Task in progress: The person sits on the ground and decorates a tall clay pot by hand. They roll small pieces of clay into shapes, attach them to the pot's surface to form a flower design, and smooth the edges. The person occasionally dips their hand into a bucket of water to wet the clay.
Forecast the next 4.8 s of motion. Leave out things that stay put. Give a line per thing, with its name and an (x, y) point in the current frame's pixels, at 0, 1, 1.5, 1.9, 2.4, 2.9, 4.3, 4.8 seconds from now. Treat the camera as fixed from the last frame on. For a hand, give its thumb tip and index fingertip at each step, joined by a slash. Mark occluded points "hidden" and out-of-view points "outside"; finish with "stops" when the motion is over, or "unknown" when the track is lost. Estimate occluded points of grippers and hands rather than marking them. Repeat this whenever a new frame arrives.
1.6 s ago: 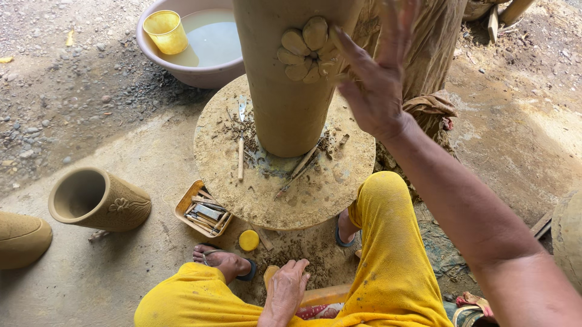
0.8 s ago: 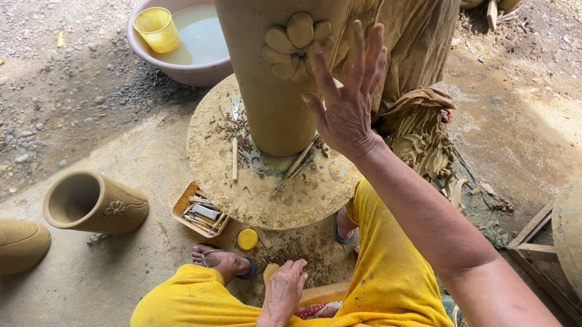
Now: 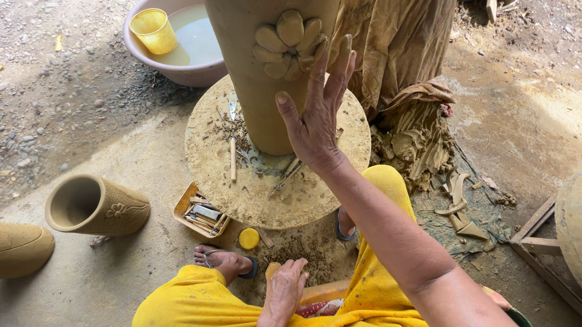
left hand: (306, 274)/(304, 260) (307, 274)/(305, 260) (307, 274)/(305, 259) (306, 273)/(305, 259) (307, 274)/(304, 259) (307, 272)/(305, 258) (307, 270)/(305, 256) (286, 276)/(287, 260)
right hand: (280, 97)/(326, 51) (293, 93)/(331, 51) (279, 102)/(323, 57) (278, 102)/(322, 58) (300, 94)/(353, 58) (289, 87)/(360, 33) (290, 66)/outside (474, 276)/(475, 278)

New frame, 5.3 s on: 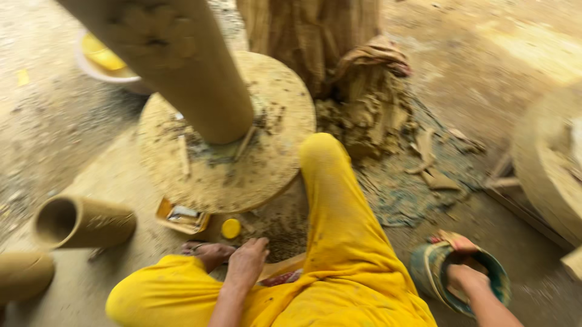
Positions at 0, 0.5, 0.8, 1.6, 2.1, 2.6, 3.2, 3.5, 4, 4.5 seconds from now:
left hand: (266, 251)/(264, 240) (255, 231)/(253, 220) (258, 240)/(255, 230) stops
right hand: (443, 278)/(442, 273) (384, 88)/(372, 81) (226, 69)/outside (211, 51)/outside (223, 40)/outside (221, 74)/(204, 17) (220, 69)/(217, 2) (215, 69)/outside (226, 80)/(223, 31) (235, 76)/(217, 39)

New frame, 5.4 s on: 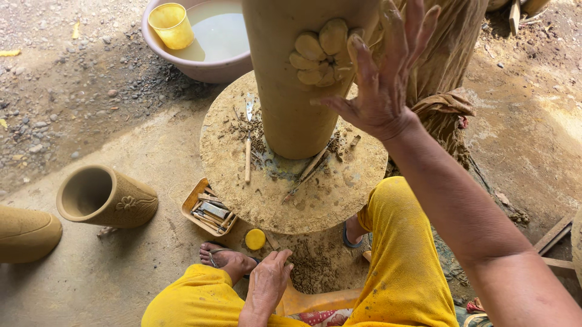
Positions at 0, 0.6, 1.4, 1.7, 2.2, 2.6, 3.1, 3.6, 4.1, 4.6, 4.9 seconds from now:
right hand: (323, 99)/(356, 40) (338, 80)/(377, 53) (328, 85)/(365, 42) (326, 96)/(359, 51) (320, 85)/(365, 40) (316, 81)/(364, 35) (313, 83)/(336, 30) (326, 76)/(330, 33) (314, 44)/outside (308, 46)/outside (305, 57)/outside

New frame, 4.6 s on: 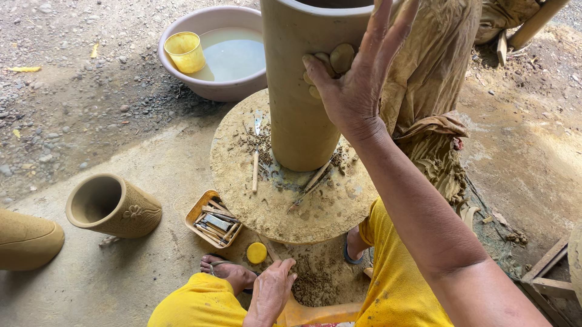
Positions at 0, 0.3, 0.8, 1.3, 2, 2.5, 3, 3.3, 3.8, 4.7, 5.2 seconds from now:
small clay ball: hidden hidden hidden hidden hidden hidden hidden hidden hidden (331, 229) (367, 111)
left hand: (294, 275)/(292, 262) (294, 276)/(291, 262) (294, 277)/(291, 263) (293, 277)/(291, 264) (293, 278)/(290, 264) (293, 280)/(290, 266) (292, 279)/(289, 264) (293, 278)/(290, 263) (292, 276)/(291, 261) (307, 247)/(276, 222) (283, 225)/(244, 224)
right hand: (315, 68)/(382, 15) (313, 78)/(374, 21) (311, 81)/(399, 21) (334, 53)/(423, 8) (343, 58)/(393, 29) (344, 66)/(389, 37) (361, 65)/(392, 42) (350, 80)/(350, 62) (341, 68)/(408, 28) (331, 228)/(327, 218) (366, 118)/(375, 106)

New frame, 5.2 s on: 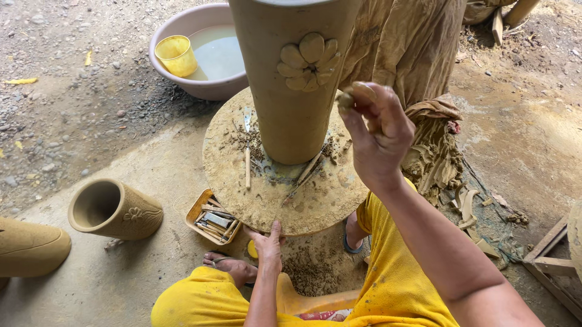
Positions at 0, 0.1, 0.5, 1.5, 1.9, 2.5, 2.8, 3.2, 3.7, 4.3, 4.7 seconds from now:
small clay ball: (345, 100) (336, 83) (318, 76) hidden hidden hidden (324, 271) (325, 265) (327, 165) (325, 71) (318, 69)
left hand: (279, 218)/(242, 220) (281, 219)/(244, 220) (250, 227)/(239, 230) (295, 302)/(286, 235) (315, 282)/(316, 225) (298, 292)/(291, 232) (283, 240)/(320, 211) (284, 241)/(322, 208) (269, 242)/(276, 223) (281, 249)/(274, 240) (280, 250)/(271, 241)
right hand: (345, 107)/(351, 94) (333, 87)/(342, 76) (321, 80)/(327, 71) (326, 306)/(310, 251) (350, 306)/(322, 259) (327, 306)/(305, 246) (328, 275)/(317, 233) (338, 276)/(324, 257) (330, 172)/(331, 162) (323, 77)/(335, 66) (321, 77)/(355, 55)

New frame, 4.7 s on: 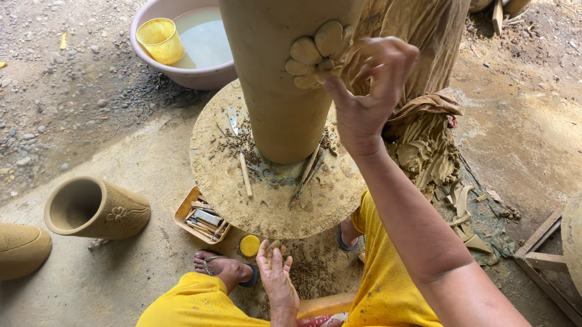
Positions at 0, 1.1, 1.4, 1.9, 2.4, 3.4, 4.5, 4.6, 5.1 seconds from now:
left hand: (274, 250)/(265, 240) (274, 250)/(258, 242) (274, 250)/(257, 241) (271, 248)/(257, 239) (269, 247)/(255, 238) (267, 248)/(256, 238) (259, 254)/(243, 240) (253, 258)/(242, 242) (213, 227)/(211, 214)
right hand: (321, 71)/(359, 46) (314, 80)/(388, 33) (314, 76)/(397, 27) (323, 67)/(396, 9) (329, 64)/outside (327, 61)/outside (436, 171)/(444, 163) (461, 223)/(462, 218) outside

